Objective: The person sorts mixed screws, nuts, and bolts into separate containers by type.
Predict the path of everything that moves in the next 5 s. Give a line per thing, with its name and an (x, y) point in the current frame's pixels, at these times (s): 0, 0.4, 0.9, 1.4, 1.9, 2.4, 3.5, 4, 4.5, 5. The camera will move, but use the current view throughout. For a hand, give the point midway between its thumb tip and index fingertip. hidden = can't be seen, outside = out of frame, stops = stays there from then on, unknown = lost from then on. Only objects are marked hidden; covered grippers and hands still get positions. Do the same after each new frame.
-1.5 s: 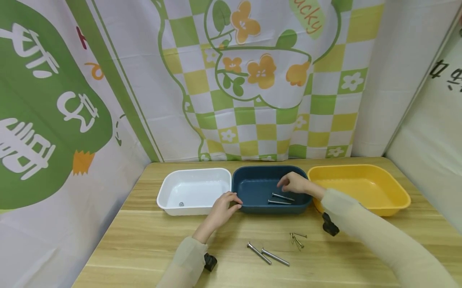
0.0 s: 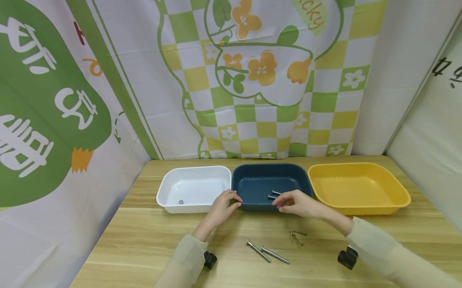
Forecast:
long silver bolt: (275, 255) (275, 255) (275, 255) (275, 255) (275, 255) (274, 254) (274, 254) (273, 253) (274, 245) (275, 237)
right hand: (279, 207) (277, 216) (276, 230) (275, 243) (274, 250) (272, 252) (271, 252) (271, 250) (273, 243) (276, 236)

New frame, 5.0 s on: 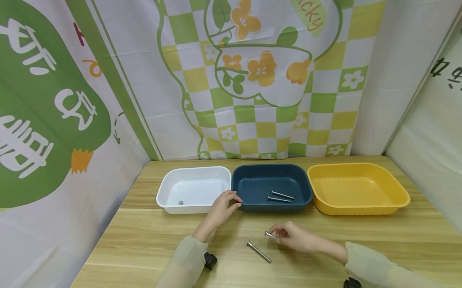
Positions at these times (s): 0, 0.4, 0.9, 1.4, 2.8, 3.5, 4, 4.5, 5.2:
long silver bolt: (275, 238) (276, 232) (278, 219) (280, 209) (284, 192) (282, 194) (281, 195) (284, 194) (286, 190)
right hand: (275, 236) (277, 230) (280, 217) (281, 207) (283, 190) (282, 191) (281, 193) (282, 189) (279, 189)

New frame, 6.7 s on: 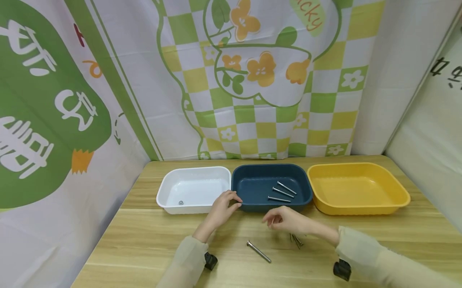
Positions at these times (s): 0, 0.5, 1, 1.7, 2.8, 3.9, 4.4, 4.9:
long silver bolt: (258, 251) (258, 251) (258, 251) (259, 251) (258, 251) (258, 251) (259, 247) (262, 237)
right hand: (269, 223) (266, 235) (262, 242) (259, 248) (257, 252) (258, 250) (258, 247) (263, 237)

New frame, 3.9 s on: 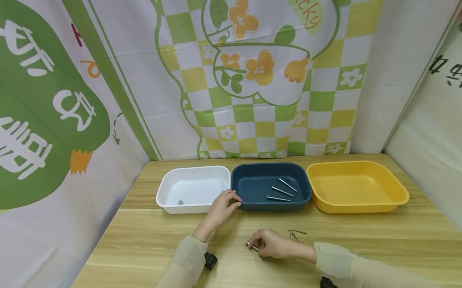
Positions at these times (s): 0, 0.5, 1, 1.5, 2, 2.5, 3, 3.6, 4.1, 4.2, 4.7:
long silver bolt: (258, 250) (258, 246) (262, 236) (265, 226) (269, 213) (272, 205) (276, 198) (279, 193) (278, 192) (278, 192) (287, 193)
right hand: (257, 249) (258, 246) (263, 236) (268, 224) (271, 213) (273, 203) (276, 195) (279, 190) (278, 189) (278, 189) (281, 185)

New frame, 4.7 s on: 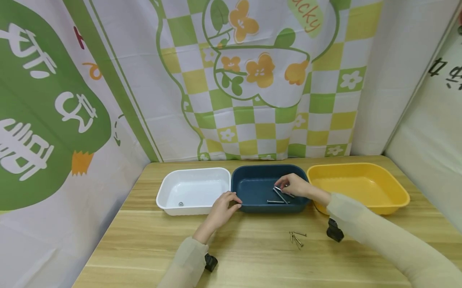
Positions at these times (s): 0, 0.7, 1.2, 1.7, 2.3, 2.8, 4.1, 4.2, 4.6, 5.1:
left hand: (245, 203) (250, 201) (269, 209) (288, 221) (299, 230) (297, 233) stops
right hand: (281, 187) (295, 188) (317, 193) (337, 197) (355, 203) (361, 204) stops

